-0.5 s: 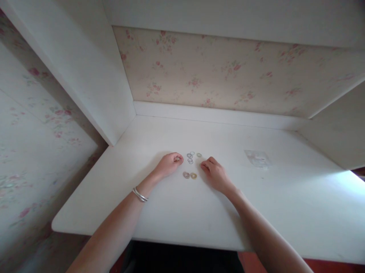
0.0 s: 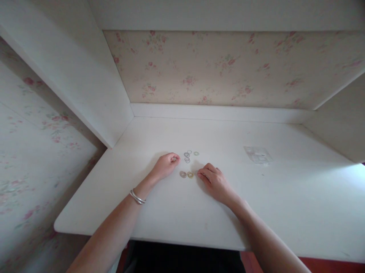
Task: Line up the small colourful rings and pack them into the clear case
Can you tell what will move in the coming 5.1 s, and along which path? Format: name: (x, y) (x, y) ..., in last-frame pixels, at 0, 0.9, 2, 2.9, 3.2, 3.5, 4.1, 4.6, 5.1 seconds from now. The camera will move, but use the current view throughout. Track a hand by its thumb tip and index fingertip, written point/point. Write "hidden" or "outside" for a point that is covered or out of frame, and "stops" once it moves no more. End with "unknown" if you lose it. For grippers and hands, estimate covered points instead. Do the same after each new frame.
small blue ring: (186, 155) (186, 155) (198, 174) stops
small teal ring: (186, 159) (186, 159) (186, 159) (186, 159) (186, 159) (186, 159) (188, 159) (194, 157) (199, 174)
left hand: (179, 160)/(180, 160) (185, 156)/(187, 157) (201, 175)/(200, 176) (198, 175)/(197, 179) (191, 162)/(192, 164) (173, 157)/(174, 159) (173, 160)/(174, 161) (174, 160)/(175, 161) (176, 161)/(177, 162)
right hand: (201, 174)/(198, 175) (208, 168)/(203, 170) (212, 164)/(208, 165) (211, 165)/(207, 166) (210, 166)/(206, 167) (201, 164)/(198, 166) (190, 162)/(191, 166) (195, 157)/(194, 162) (204, 176)/(199, 176)

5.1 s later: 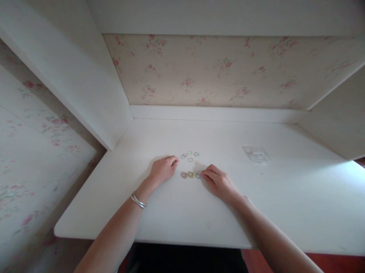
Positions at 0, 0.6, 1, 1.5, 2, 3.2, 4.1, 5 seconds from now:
small blue ring: (185, 155) (185, 155) (185, 155) (185, 160) (196, 173) (198, 179) (198, 179) hidden
small purple ring: (190, 159) (190, 159) (190, 159) (190, 159) (190, 159) (190, 159) (191, 158) (197, 173)
small purple ring: (183, 156) (183, 156) (184, 156) (185, 159) hidden (188, 166) (186, 160) (185, 164)
left hand: (177, 162)/(178, 163) (178, 162)/(179, 162) (184, 160)/(184, 158) (185, 161)/(185, 163) (197, 171)/(198, 172) (188, 162)/(188, 162) (184, 159)/(186, 160) (184, 163)/(185, 165)
right hand: (205, 175)/(200, 176) (203, 178)/(198, 179) (209, 171)/(205, 172) (209, 171)/(204, 171) (211, 170)/(206, 170) (207, 169)/(204, 171) (196, 162)/(191, 159) (201, 176)/(197, 176)

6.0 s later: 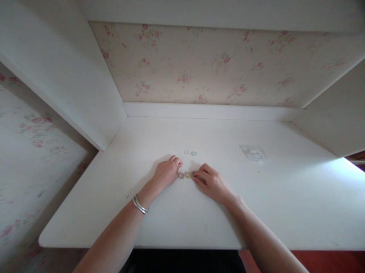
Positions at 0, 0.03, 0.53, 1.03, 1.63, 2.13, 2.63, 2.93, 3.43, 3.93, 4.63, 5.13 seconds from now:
small purple ring: (182, 165) (182, 165) (182, 164) (195, 173) stops
left hand: (180, 164)/(180, 166) (180, 164)/(180, 166) (181, 163)/(181, 165) (197, 173)/(198, 175) (196, 169)/(196, 172) (178, 160)/(179, 161) (187, 171)/(188, 172) (191, 178)/(190, 177) (190, 176)/(190, 178) (190, 176)/(190, 177) (177, 164)/(178, 165) (176, 164)/(177, 165)
right hand: (196, 178)/(193, 176) (196, 178)/(193, 176) (200, 176)/(196, 174) (211, 168)/(207, 167) (211, 169)/(206, 168) (199, 182)/(195, 182) (199, 183)/(197, 185) (201, 174)/(197, 174) (199, 175)/(194, 174) (197, 178)/(194, 177) (198, 158)/(194, 154) (197, 156)/(194, 157)

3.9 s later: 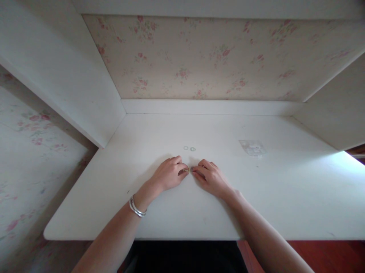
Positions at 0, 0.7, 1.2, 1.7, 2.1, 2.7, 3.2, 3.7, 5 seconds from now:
small green ring: (193, 149) (193, 149) (193, 150) (200, 166) stops
small pale green ring: (186, 148) (186, 148) (186, 148) (186, 148) (190, 147) (192, 149) (202, 164) (202, 169) (198, 168)
left hand: (188, 171)/(189, 172) (175, 159)/(177, 161) (175, 159)/(176, 161) (178, 157)/(180, 158) (185, 150)/(185, 149) (193, 148)/(191, 150) (202, 162)/(200, 164) (205, 167)/(202, 170) (168, 157)/(170, 159)
right hand: (196, 173)/(193, 172) (196, 154)/(193, 150) (195, 151)/(192, 153) (206, 168)/(201, 168) (204, 171)/(199, 171) (210, 165)/(205, 166) (213, 162)/(209, 163) (214, 162)/(209, 163) (201, 155)/(199, 155)

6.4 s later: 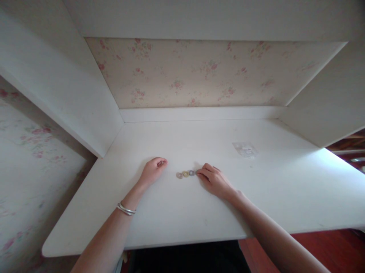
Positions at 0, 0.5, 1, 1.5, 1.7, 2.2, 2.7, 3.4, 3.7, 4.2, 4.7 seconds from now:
clear compartment case: (244, 150) (244, 150) (246, 149) (191, 152) (188, 152) (186, 154) (182, 154) stops
clear case lid: (245, 149) (245, 149) (246, 147) (191, 149) (188, 150) (188, 151) (217, 149) (219, 154) stops
left hand: (167, 162)/(167, 163) (167, 162)/(167, 163) (167, 162)/(168, 163) (193, 166)/(184, 144) (190, 161)/(185, 146) (191, 161)/(185, 147) (185, 161)/(179, 147) (182, 166)/(179, 151) (182, 166)/(178, 153) (181, 178)/(183, 177) (182, 178)/(183, 179)
right hand: (200, 174)/(197, 175) (218, 159)/(216, 155) (239, 148)/(249, 142) (192, 151)/(198, 144) (187, 152)/(193, 145) (190, 149)/(192, 146) (224, 144)/(220, 149) (227, 153)/(227, 155) (229, 152)/(228, 154) (213, 155)/(212, 158) (211, 157)/(210, 159)

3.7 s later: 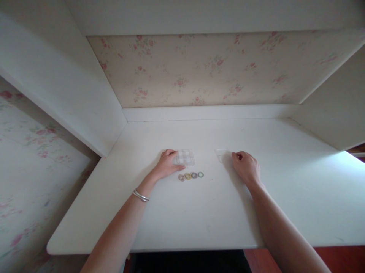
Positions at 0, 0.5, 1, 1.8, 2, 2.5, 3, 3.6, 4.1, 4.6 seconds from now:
small pink ring: (181, 177) (182, 178) (183, 178) (178, 161) (181, 153) (182, 154) (182, 154) (182, 154) hidden hidden
small pink ring: hidden hidden hidden (182, 178) (182, 178) (182, 178) (181, 179) (182, 174) (181, 152) (181, 154)
left hand: (184, 168)/(180, 154) (183, 181)/(185, 180) (184, 181)/(186, 181) (179, 161)/(179, 162) (181, 153)/(181, 153) (170, 156)/(172, 156) (170, 167)/(173, 168) (174, 172)/(177, 175) (179, 183)/(183, 182) (179, 181)/(182, 182)
right hand: (235, 154)/(234, 156) (217, 158)/(216, 160) (215, 159)/(214, 161) (205, 165)/(203, 166) (206, 164)/(204, 166) (206, 165)/(203, 166) (183, 182)/(182, 183) (185, 174)/(182, 176) (183, 152)/(181, 153) (194, 156)/(191, 157)

